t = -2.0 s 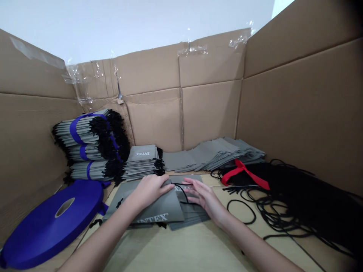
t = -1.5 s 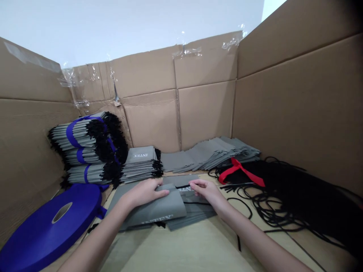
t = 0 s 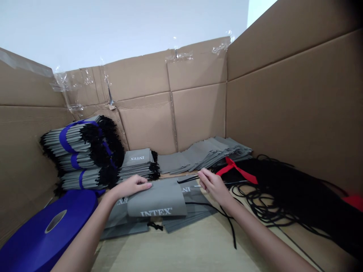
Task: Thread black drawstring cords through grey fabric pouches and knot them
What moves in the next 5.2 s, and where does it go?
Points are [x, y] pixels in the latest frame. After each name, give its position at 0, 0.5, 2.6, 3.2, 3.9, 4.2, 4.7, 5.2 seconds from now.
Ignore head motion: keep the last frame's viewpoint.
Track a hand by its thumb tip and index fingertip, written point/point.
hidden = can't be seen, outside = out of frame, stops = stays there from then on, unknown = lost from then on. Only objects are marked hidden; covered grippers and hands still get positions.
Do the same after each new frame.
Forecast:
grey INTEX pouch: [157, 199] [172, 214] [166, 235] [163, 235] [163, 237] [174, 236] [176, 243] [164, 249]
black drawstring cord: [187, 180] [187, 190] [180, 199] [174, 189] [180, 192] [182, 196] [184, 208] [182, 204]
thin metal threading needle: [192, 176] hidden [214, 185] stops
left hand: [153, 184]/[143, 192] [181, 202]/[185, 189] [179, 204]/[175, 205] [175, 185]/[173, 198] [182, 191]/[181, 202] [183, 197]/[179, 200] [183, 216]/[188, 203] [185, 212]/[182, 199]
right hand: [199, 172]/[204, 183] [186, 186]/[193, 196] [177, 187]/[187, 202] [175, 194]/[172, 190] [184, 198]/[179, 198] [187, 197]/[182, 199] [185, 208]/[187, 216] [187, 206]/[188, 216]

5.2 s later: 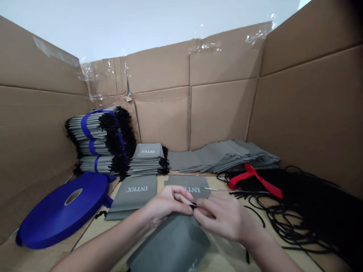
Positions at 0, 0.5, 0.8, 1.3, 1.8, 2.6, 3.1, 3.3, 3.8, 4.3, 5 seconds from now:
grey INTEX pouch: [170, 246] [173, 238] [175, 240] [170, 239] [169, 240] [165, 242] [164, 242] [165, 242] [163, 240] stops
black drawstring cord: [193, 205] [189, 192] [190, 196] [193, 198] [192, 199] [192, 201] [193, 200] [194, 200] [191, 198] [193, 201] [196, 196]
left hand: [196, 213]/[193, 200] [187, 194]/[187, 189] [186, 195]/[188, 193] [188, 198]/[191, 199] [189, 201]/[192, 199] [194, 203]/[194, 205] [194, 202]/[195, 205] [194, 201]/[195, 204] [192, 198]/[191, 202] [193, 201]/[192, 204] [184, 201]/[191, 202]
right hand: [198, 208]/[198, 218] [193, 195]/[193, 196] [195, 195]/[195, 199] [191, 192]/[192, 197] [194, 192]/[195, 201] [193, 195]/[195, 200] [194, 192]/[196, 202] [197, 191]/[196, 200] [195, 189]/[192, 200] [193, 192]/[195, 206] [198, 190]/[213, 203]

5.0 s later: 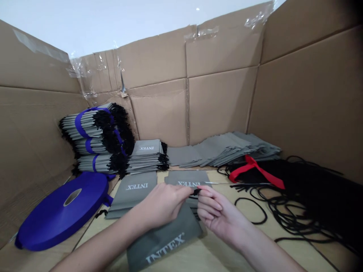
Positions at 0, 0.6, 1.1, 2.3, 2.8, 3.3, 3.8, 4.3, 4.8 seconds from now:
grey INTEX pouch: [163, 238] [163, 235] [163, 237] [159, 231] [161, 237] [158, 241] [158, 248] [164, 254] [164, 250]
black drawstring cord: [196, 192] [192, 187] [190, 193] [190, 200] [193, 198] [186, 188] [184, 194] [190, 196] [194, 196]
left hand: [185, 197]/[192, 198] [188, 187]/[187, 194] [192, 193]/[190, 201] [194, 199]/[187, 207] [192, 199]/[189, 205] [187, 190]/[185, 194] [188, 196]/[184, 201] [189, 197]/[183, 201] [190, 199]/[187, 206]
right hand: [198, 185]/[215, 198] [203, 179]/[195, 194] [191, 187]/[198, 202] [192, 195]/[197, 208] [191, 193]/[197, 208] [200, 179]/[195, 200] [186, 193]/[191, 203] [193, 188]/[203, 202] [197, 187]/[202, 202]

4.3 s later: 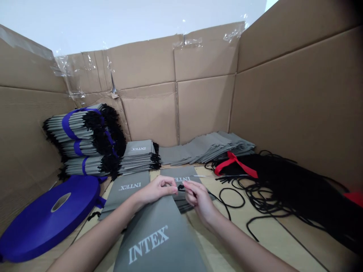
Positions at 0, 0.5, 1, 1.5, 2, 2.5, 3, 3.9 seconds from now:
grey INTEX pouch: [159, 238] [159, 236] [174, 192] [177, 195] [149, 174] [128, 191] stops
black drawstring cord: [181, 187] [184, 188] [194, 185] [202, 182] [146, 211] [147, 210] [149, 207] [151, 199]
left hand: [180, 188]/[175, 193] [181, 190]/[179, 198] [176, 195]/[183, 191] [167, 196]/[176, 182] [131, 177]/[128, 166] [137, 195]/[136, 193] [139, 193]/[139, 190] [152, 214]/[158, 213]

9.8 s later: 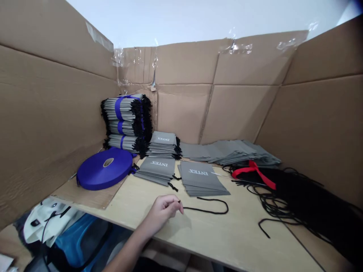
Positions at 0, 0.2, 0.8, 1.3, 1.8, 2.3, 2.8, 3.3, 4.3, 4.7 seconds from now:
black drawstring cord: [218, 212] [213, 212] [215, 217] [225, 213] [226, 215] [225, 216] [226, 215] [219, 212] [228, 216] [221, 222]
thin metal threading needle: [226, 177] [226, 177] [221, 178] [172, 194] [174, 196] [174, 197] [173, 200] [176, 202] [236, 187] [226, 198]
grey INTEX pouch: [201, 177] [201, 177] [201, 177] [201, 177] [201, 177] [201, 177] [201, 177] [201, 177] [198, 181] [197, 183]
left hand: [180, 201]/[181, 214] [169, 192]/[173, 202] [168, 194]/[170, 201] [170, 195]/[173, 196] [170, 197]/[173, 196] [170, 198]/[173, 199] [170, 198]/[167, 200] [171, 192]/[168, 197] unknown

